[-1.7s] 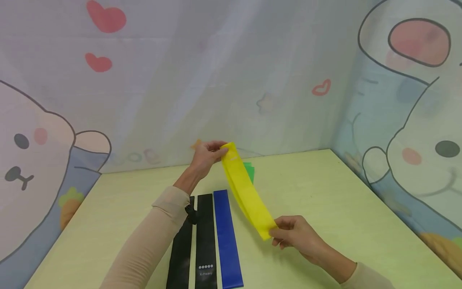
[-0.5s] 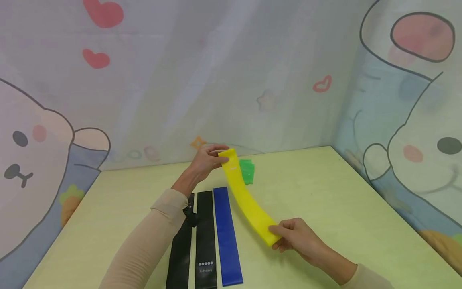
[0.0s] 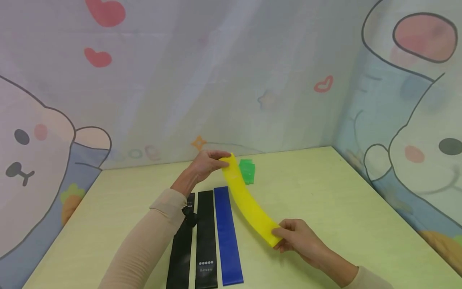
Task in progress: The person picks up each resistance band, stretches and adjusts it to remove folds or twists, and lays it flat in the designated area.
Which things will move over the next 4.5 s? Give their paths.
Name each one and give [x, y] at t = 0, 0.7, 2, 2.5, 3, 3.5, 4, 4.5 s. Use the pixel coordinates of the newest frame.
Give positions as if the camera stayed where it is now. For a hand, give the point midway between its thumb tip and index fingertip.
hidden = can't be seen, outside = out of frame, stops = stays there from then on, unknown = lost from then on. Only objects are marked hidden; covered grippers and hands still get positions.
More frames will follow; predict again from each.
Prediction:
yellow resistance band: [247, 206] [248, 209] [248, 207] [247, 216] [244, 223] [243, 226] stops
left hand: [228, 158] [229, 158] [228, 158] [231, 169] [234, 175] [235, 177] stops
right hand: [268, 228] [268, 231] [265, 233] [260, 254] [252, 263] stops

